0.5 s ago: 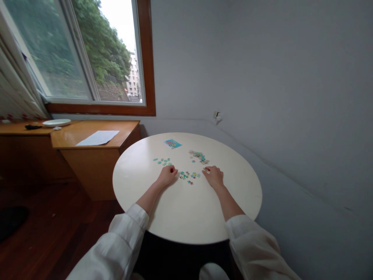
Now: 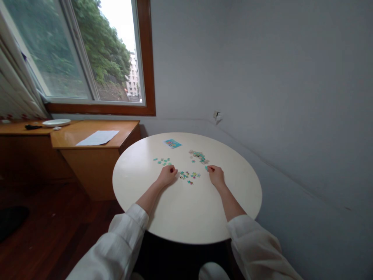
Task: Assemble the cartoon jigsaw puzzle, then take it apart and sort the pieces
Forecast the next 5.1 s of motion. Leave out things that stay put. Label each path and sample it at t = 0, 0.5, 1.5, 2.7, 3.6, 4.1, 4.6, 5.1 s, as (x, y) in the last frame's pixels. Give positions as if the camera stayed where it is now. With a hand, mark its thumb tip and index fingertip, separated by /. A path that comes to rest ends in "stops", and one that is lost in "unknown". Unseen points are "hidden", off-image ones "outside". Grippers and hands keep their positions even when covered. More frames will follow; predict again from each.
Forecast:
teal puzzle piece: (207, 168) (204, 165) (176, 163) stops
left hand: (176, 171)/(173, 175) (177, 170)/(173, 175) (164, 155)/(162, 159) unknown
right hand: (208, 168)/(205, 168) (202, 166)/(200, 164) (178, 162)/(176, 163) (219, 77)/(218, 81) (199, 154)/(198, 153) (198, 158)/(198, 156) stops

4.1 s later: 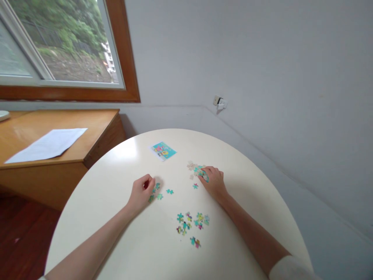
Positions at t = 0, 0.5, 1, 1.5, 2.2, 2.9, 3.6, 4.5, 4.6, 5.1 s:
teal and yellow puzzle piece: hidden hidden hidden (200, 172) (192, 195) (194, 208) stops
right hand: (200, 175)/(200, 171) (201, 175)/(201, 173) (202, 175)/(200, 174) (202, 175)/(199, 174) (190, 194)/(192, 196) (193, 206)/(194, 208) (194, 206)/(192, 201) (203, 177)/(203, 173) stops

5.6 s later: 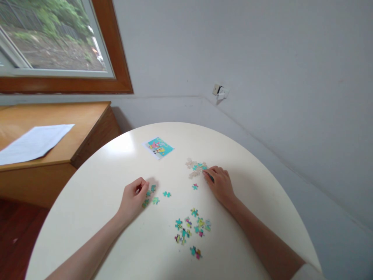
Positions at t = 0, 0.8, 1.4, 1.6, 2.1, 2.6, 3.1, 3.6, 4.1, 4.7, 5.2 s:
black and cream puzzle piece: hidden (203, 172) (204, 171) (204, 173) (203, 172) (188, 198) (188, 200) stops
right hand: (205, 173)/(204, 173) (207, 174)/(203, 173) (207, 174)/(203, 168) (206, 174)/(202, 169) (206, 175)/(202, 173) (188, 194)/(188, 199) (189, 195)/(189, 200) (196, 188)/(197, 184) (196, 186)/(198, 185) (195, 187)/(196, 185) (199, 183)/(198, 183)

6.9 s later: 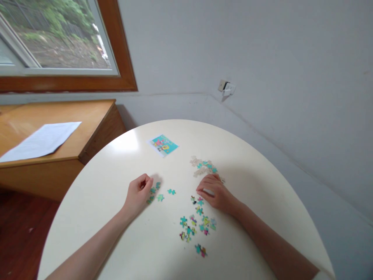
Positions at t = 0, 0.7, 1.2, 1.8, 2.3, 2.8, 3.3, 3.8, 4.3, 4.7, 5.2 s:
teal and green puzzle piece: hidden hidden hidden hidden hidden hidden hidden hidden (214, 169) (211, 172) (190, 198)
right hand: (197, 192)/(198, 195) (207, 174)/(202, 168) (206, 174)/(202, 166) (207, 174)/(203, 165) (211, 171)/(207, 168) (213, 171)/(211, 171) (216, 173)/(214, 173) (214, 172)/(212, 167) (214, 170)/(211, 170) (214, 169)/(211, 171) (190, 191)/(190, 196)

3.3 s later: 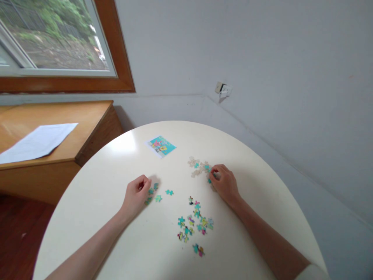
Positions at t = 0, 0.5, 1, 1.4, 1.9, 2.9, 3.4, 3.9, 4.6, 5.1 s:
teal puzzle piece: (169, 192) (169, 192) (169, 192) (169, 192) (169, 192) (169, 192) (169, 194) (161, 188) hidden hidden
teal and green puzzle piece: hidden hidden (211, 170) (209, 173) (187, 198) (183, 206) stops
left hand: (151, 180)/(146, 191) (152, 180)/(146, 190) (151, 180)/(145, 191) (151, 180)/(145, 190) (151, 180)/(146, 190) (151, 180)/(146, 190) (161, 198)/(170, 194) (175, 216)/(179, 189) (169, 203)/(171, 182) (168, 201)/(170, 184)
right hand: (213, 173)/(211, 173) (211, 172)/(209, 168) (211, 170)/(209, 171) (211, 170)/(208, 171) (188, 191)/(187, 197) (184, 198)/(185, 201) (205, 177)/(201, 175) (203, 177)/(199, 170) (203, 173)/(199, 173) (207, 172)/(204, 171)

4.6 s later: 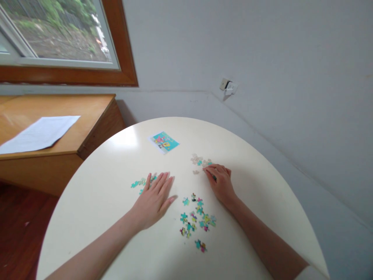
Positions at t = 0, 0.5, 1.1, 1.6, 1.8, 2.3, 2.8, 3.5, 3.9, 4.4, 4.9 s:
light teal puzzle piece: hidden (210, 168) (210, 165) (188, 186) (187, 186) (186, 186) (185, 186) (183, 185) (184, 185) (183, 185) (186, 175)
multicolored puzzle piece: hidden hidden (213, 171) (191, 193) (190, 195) (190, 191) (204, 189) (211, 207) stops
left hand: (172, 199)/(174, 178) (171, 196)/(173, 180) (168, 188)/(172, 187) (194, 188)/(188, 189) (192, 191)/(186, 191) (190, 190)/(183, 192) (185, 184)/(180, 187) (182, 182)/(179, 186) (182, 182)/(179, 186) (181, 182)/(181, 186) (182, 182)/(180, 191)
right hand: (207, 171)/(202, 170) (211, 170)/(207, 168) (211, 168)/(209, 166) (188, 186)/(186, 183) (187, 188)/(185, 186) (192, 184)/(190, 186) (203, 187)/(206, 193) (210, 206)/(215, 211) (209, 205)/(217, 205) (199, 189)/(201, 193) (185, 175)/(188, 181)

